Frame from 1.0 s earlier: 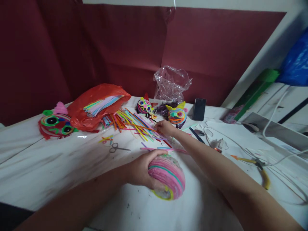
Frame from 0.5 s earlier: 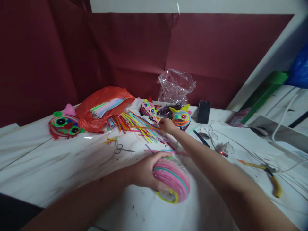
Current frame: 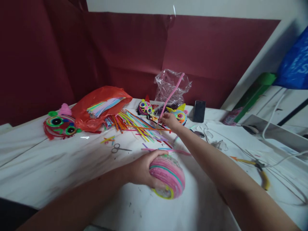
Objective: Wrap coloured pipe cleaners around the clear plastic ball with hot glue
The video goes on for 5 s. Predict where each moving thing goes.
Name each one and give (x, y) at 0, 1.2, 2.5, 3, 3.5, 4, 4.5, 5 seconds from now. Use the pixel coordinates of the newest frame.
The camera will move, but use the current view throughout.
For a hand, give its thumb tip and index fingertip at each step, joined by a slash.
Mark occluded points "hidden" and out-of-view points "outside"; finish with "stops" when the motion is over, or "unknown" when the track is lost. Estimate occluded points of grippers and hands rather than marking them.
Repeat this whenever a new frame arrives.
plastic ball wrapped in pipe cleaners: (167, 176) (193, 229) (157, 149) (158, 151) (164, 165) (165, 165) (166, 166) (169, 180)
pink pipe cleaner: (171, 96) (189, 118) (247, 151) (198, 156) (175, 132) (178, 133) (184, 121) (169, 121)
pink pipe cleaner: (166, 151) (166, 151) (166, 151) (166, 151) (168, 130) (172, 132) (184, 126) (167, 122)
left hand: (167, 197)/(168, 154) outside/(199, 197) (157, 148)/(154, 137) (158, 152)/(155, 139) (161, 172)/(163, 147) (163, 173)/(163, 147) (165, 176)/(164, 148) (162, 198)/(171, 159)
right hand: (159, 120)/(160, 120) (195, 140)/(191, 137) (217, 112)/(212, 116) (180, 139)/(181, 141) (180, 137)/(181, 139) (175, 130)/(182, 132) (175, 120)/(181, 125) (171, 126)/(171, 127)

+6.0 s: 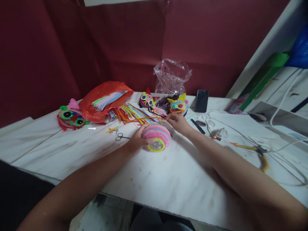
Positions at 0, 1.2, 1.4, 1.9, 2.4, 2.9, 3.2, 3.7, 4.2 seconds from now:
plastic ball wrapped in pipe cleaners: (156, 138) (160, 144) (164, 149) (171, 163) (169, 161) (170, 164) (168, 161) (164, 150) (148, 131)
orange pipe cleaner: (140, 119) (140, 119) (140, 119) (140, 119) (140, 119) (140, 119) (142, 118) (193, 99) (185, 156)
black pipe cleaner: hidden hidden hidden (153, 112) (153, 112) (153, 112) (153, 112) (169, 111) (153, 148)
left hand: (155, 141)/(153, 125) (164, 153)/(156, 131) (169, 165)/(162, 133) (172, 184)/(176, 153) (167, 185)/(175, 150) (167, 187)/(177, 152) (165, 182)/(174, 147) (165, 167)/(164, 134) (144, 128)/(147, 123)
right hand: (166, 120)/(165, 121) (163, 147)/(161, 134) (172, 142)/(166, 132) (157, 124)/(154, 126) (146, 131)/(140, 132) (164, 120)/(165, 123) (161, 123)/(165, 125) (186, 105)/(194, 112) (169, 130)/(175, 137)

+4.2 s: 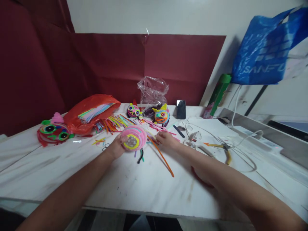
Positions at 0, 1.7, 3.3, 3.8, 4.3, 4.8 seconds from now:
plastic ball wrapped in pipe cleaners: (133, 139) (126, 135) (127, 143) (153, 159) (144, 137) (136, 130)
orange pipe cleaner: (162, 156) (158, 156) (148, 126) (164, 138) stops
black pipe cleaner: (141, 156) (141, 156) (145, 129) (154, 130) stops
pale yellow pipe cleaner: hidden hidden (143, 120) (159, 143) (160, 149) (160, 149)
left hand: (130, 137)/(133, 132) (118, 135)/(124, 129) (119, 143)/(127, 132) (145, 161)/(156, 141) (142, 137)/(144, 131) (134, 128)/(132, 123)
right hand: (154, 137)/(159, 142) (138, 128)/(140, 128) (151, 128)/(155, 132) (163, 149)/(165, 150) (195, 130)/(193, 131) (199, 146)/(202, 144)

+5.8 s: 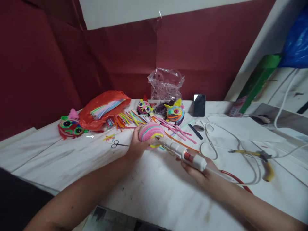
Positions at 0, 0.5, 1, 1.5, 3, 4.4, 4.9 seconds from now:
plastic ball wrapped in pipe cleaners: (151, 135) (151, 134) (150, 134) (150, 134) (150, 133) (151, 134) (145, 130)
white hot glue gun: (185, 155) (185, 154) (186, 153) (186, 153) (188, 153) (188, 155) (214, 126)
left hand: (154, 138)/(143, 126) (154, 139)/(142, 126) (154, 139)/(143, 126) (154, 138)/(142, 126) (152, 139)/(141, 126) (153, 139)/(142, 126) (146, 131)/(137, 123)
right hand: (183, 162)/(183, 166) (182, 162)/(180, 164) (183, 161)/(182, 166) (182, 161)/(181, 164) (183, 161)/(181, 165) (183, 161)/(181, 165) (208, 135)/(205, 134)

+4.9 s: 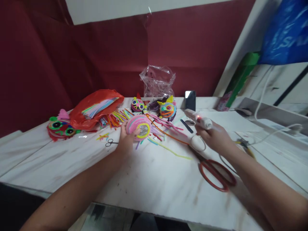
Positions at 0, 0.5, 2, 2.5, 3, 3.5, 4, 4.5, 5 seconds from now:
plastic ball wrapped in pipe cleaners: (139, 128) (129, 120) (123, 117) (123, 117) (122, 116) (124, 118) (144, 133) (149, 137) (150, 138)
pale yellow pipe cleaner: (171, 151) (171, 151) (171, 151) (171, 151) (171, 151) (165, 132) (166, 127) (160, 139) (159, 141)
white hot glue gun: (199, 120) (206, 133) hidden (210, 137) stops
left hand: (139, 129)/(130, 121) (129, 120)/(123, 116) (121, 116)/(117, 113) (121, 116)/(117, 114) (120, 115)/(116, 114) (121, 117)/(118, 114) (143, 131)/(138, 124) (151, 141)/(143, 127) (153, 143)/(144, 127)
right hand: (196, 129)/(195, 129) (205, 136)/(212, 137) (170, 107)/(170, 109) (167, 117)/(168, 116) (165, 126)/(163, 129) (164, 129)/(167, 135) (167, 130)/(164, 133) (164, 139)/(163, 143) (162, 141)/(163, 146)

